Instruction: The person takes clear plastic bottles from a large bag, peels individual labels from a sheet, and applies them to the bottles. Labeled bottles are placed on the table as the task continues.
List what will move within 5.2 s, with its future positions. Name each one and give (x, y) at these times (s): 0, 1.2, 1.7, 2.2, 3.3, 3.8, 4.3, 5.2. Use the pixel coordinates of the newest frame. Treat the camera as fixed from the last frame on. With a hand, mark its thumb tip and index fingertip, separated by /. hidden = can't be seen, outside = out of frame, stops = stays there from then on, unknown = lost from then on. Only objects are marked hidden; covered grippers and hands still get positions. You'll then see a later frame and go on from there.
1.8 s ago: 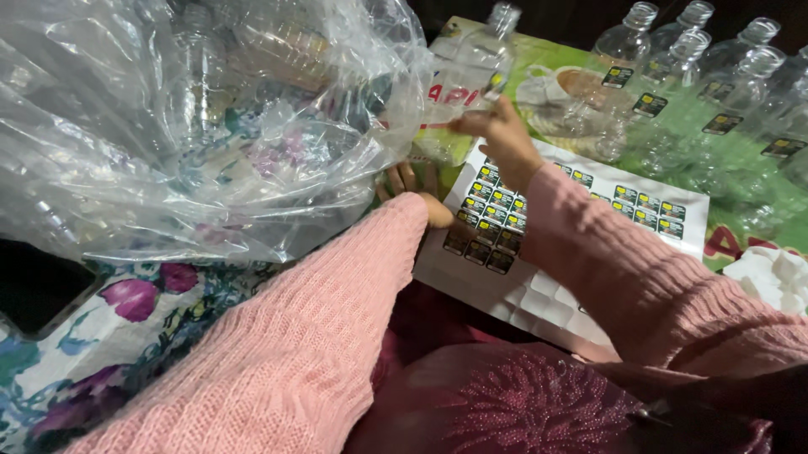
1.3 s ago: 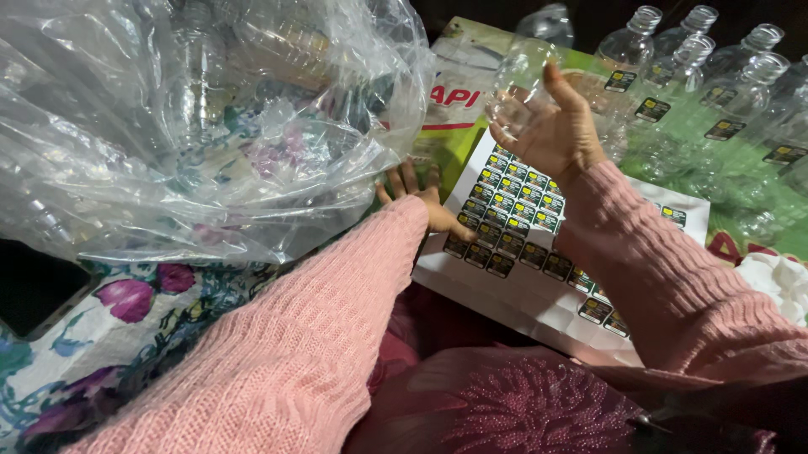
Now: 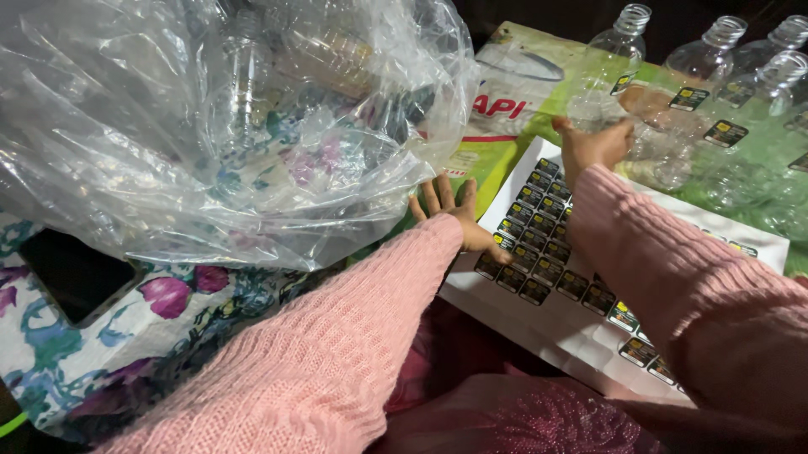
clear plastic bottle with label: (606, 86) (582, 81) stops
large clear plastic bag: (234, 126) (252, 118) (264, 112) (202, 107) (93, 94) (116, 91) (121, 99) (137, 141)
left hand: (505, 264)/(465, 176) (319, 99)/(316, 97) (286, 136)/(251, 120) (298, 132)/(259, 115) (106, 87)/(14, 27) (128, 122)/(63, 71) (208, 178)/(139, 132) (236, 150)/(170, 164)
right hand: (556, 121)/(621, 122) (444, 218)/(447, 190) (445, 215)/(452, 189) (438, 207)/(439, 195) (141, 173)/(122, 107) (172, 144)/(155, 60) (214, 171)/(196, 98) (267, 206)/(231, 149)

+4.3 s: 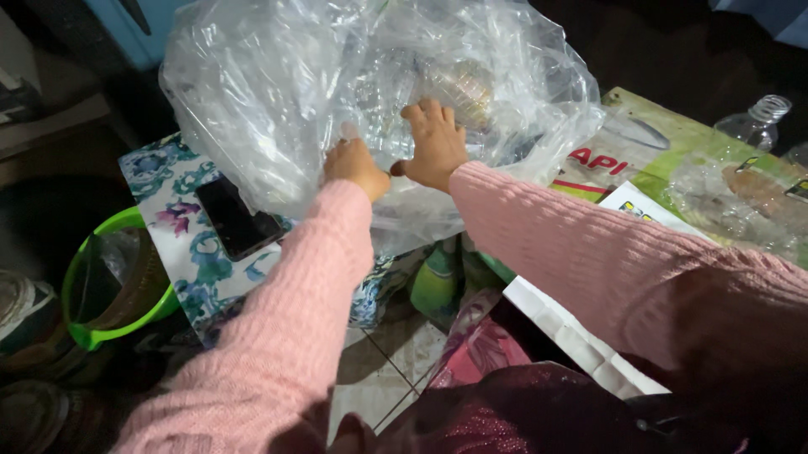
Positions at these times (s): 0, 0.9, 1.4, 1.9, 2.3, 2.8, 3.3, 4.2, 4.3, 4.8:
large clear plastic bag: (372, 107) (369, 140) stops
clear plastic bottle: hidden (387, 143) (387, 155) (448, 162) (499, 169) (686, 200) (719, 191) (597, 150) (599, 152) (618, 157)
clear plastic bottle: hidden (437, 135) (456, 140) (517, 138) (577, 162) (784, 244) outside (673, 163) (672, 159) (672, 148)
left hand: (389, 178)/(349, 131) (414, 160)/(355, 160) (411, 152)/(368, 167) (448, 140)/(440, 144) (525, 181)/(520, 177) (708, 216)/(702, 208) (704, 277)/(688, 207) (602, 217)/(561, 179) (606, 214)/(564, 178) (618, 218)/(574, 183)
right hand: (396, 173)/(403, 113) (430, 212)/(418, 158) (431, 180)/(452, 122) (500, 134)/(553, 107) (651, 142)/(630, 139) (799, 307)/(769, 259) (761, 311)/(775, 280) (628, 216)/(681, 187) (629, 211)/(679, 182) (630, 190)/(681, 163)

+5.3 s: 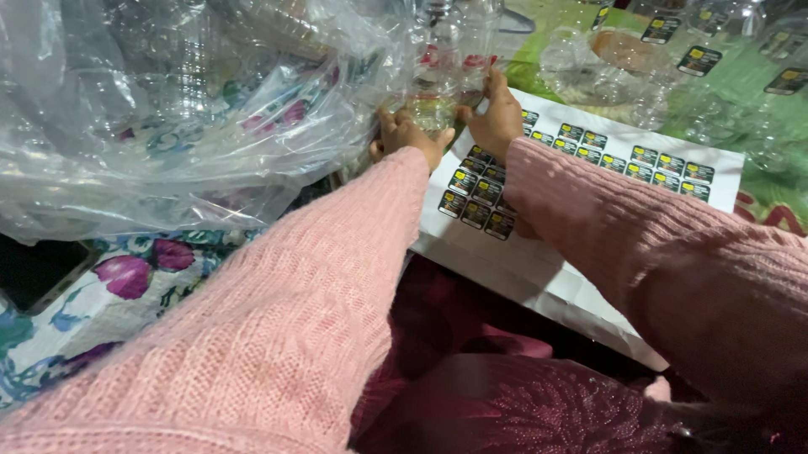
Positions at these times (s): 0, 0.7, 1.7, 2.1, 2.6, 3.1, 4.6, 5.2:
large clear plastic bag: (196, 107) (196, 107) (196, 107) (196, 107) (196, 107) (116, 120) (93, 105) (101, 106)
clear plastic bottle: (433, 69) (428, 87) (428, 68) stops
white sheet of labels: (574, 221) (574, 221) (585, 230) (579, 233) (494, 222) stops
left hand: (451, 132)/(400, 112) (435, 151)/(390, 129) (574, 216)/(575, 170) (542, 197)/(558, 180) (353, 107)/(356, 98) (171, 108)/(129, 96) (129, 82)/(127, 91) (90, 91)/(50, 54)
right hand: (459, 111)/(487, 68) (582, 204)/(609, 179) (606, 181)/(606, 170) (569, 181)/(563, 174) (494, 163)/(498, 154) (249, 104)/(257, 74) (156, 67)/(197, 83) (167, 62)/(227, 81)

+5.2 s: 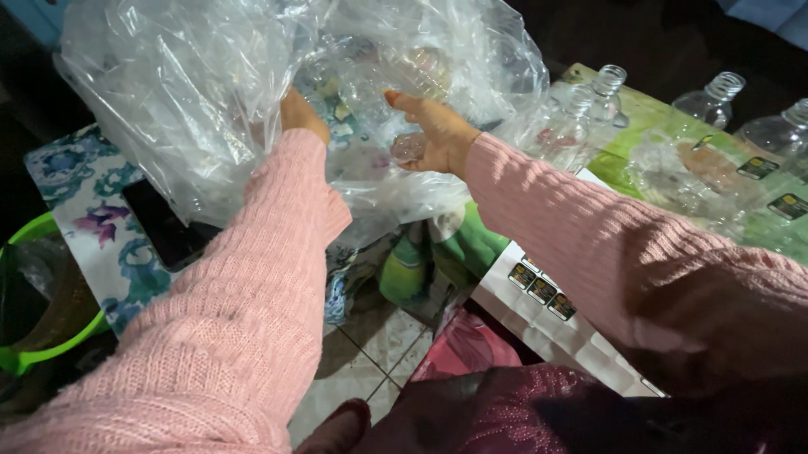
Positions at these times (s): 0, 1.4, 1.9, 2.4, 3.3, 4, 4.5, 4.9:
large clear plastic bag: (303, 107) (638, 208) stops
clear plastic bottle: hidden (341, 96) (412, 130) (586, 157) (726, 240) (693, 197) (630, 178) (627, 178)
clear plastic bottle: (379, 103) (401, 123) (475, 146) (646, 167) outside (798, 221) (681, 175) (671, 174)
left hand: (302, 95)/(289, 65) (361, 113)/(333, 99) (434, 123)/(409, 113) (595, 207)/(540, 134) (693, 315)/(679, 243) (675, 257)/(650, 192) (624, 231)/(589, 186) (627, 230)/(582, 184)
right hand: (389, 93)/(406, 113) (418, 111)/(427, 129) (507, 138)/(493, 128) (660, 204)/(644, 187) (763, 301)/(782, 281) (766, 263)/(795, 241) (649, 203)/(697, 182) (632, 210)/(685, 173)

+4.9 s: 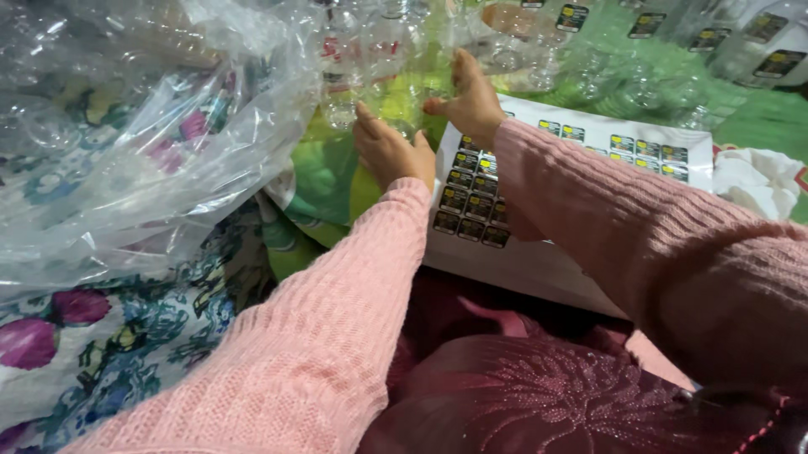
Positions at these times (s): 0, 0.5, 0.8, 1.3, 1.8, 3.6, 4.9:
white sheet of labels: (566, 204) (566, 204) (566, 204) (584, 192) (581, 200) (615, 196) (565, 235)
left hand: (423, 131)/(355, 101) (425, 149)/(369, 113) (533, 175)/(530, 141) (533, 183)/(535, 151) (538, 205)/(531, 166) unknown
right hand: (423, 106)/(454, 46) (565, 165)/(586, 141) (566, 189)/(578, 168) (653, 186)/(655, 167) (673, 223)/(694, 210) (780, 138)/(779, 137) (646, 186)/(659, 166)

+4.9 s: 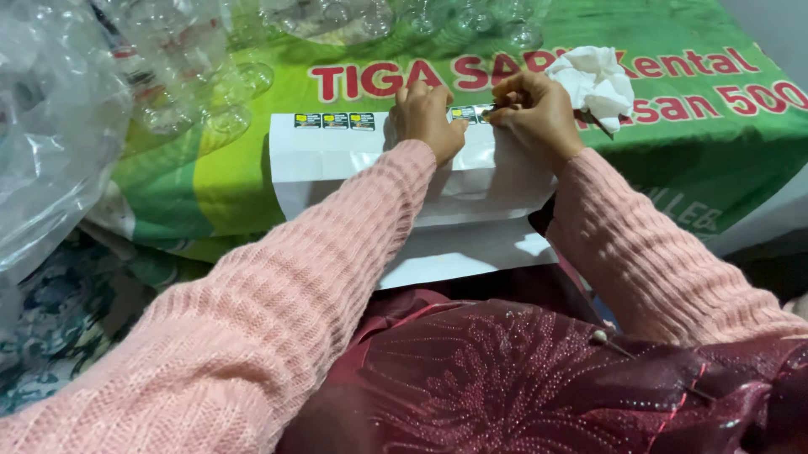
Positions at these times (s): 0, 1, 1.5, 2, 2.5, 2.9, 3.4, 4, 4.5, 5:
clear plastic bottle: (211, 82) (211, 82) (211, 82) (211, 82) (211, 82) (211, 82) (211, 82) (184, 72) (178, 65) (408, 112)
white sheet of labels: (423, 189) (421, 185) (419, 184) (419, 184) (417, 184) (419, 185) (397, 199) stops
small black and yellow label: (463, 115) (463, 115) (466, 112) (467, 111) (471, 110) (473, 104) (485, 69) (447, 74) (452, 74) (473, 15)
left hand: (465, 126)/(449, 105) (468, 125)/(454, 102) (468, 125)/(459, 106) (467, 124)/(456, 102) (457, 106)/(456, 105) (454, 109)/(447, 81) (393, 84)/(385, 57) (231, 68)/(121, 52) (231, 51)/(115, 35) (393, 69)/(376, 49)
right hand: (491, 119)/(496, 96) (487, 109)/(487, 97) (490, 110)/(482, 97) (491, 113)/(480, 106) (480, 113)/(484, 98) (482, 103)/(488, 97) (499, 76)/(500, 70) (463, 83)/(463, 77) (468, 88)/(465, 81) (487, 42)/(492, 28)

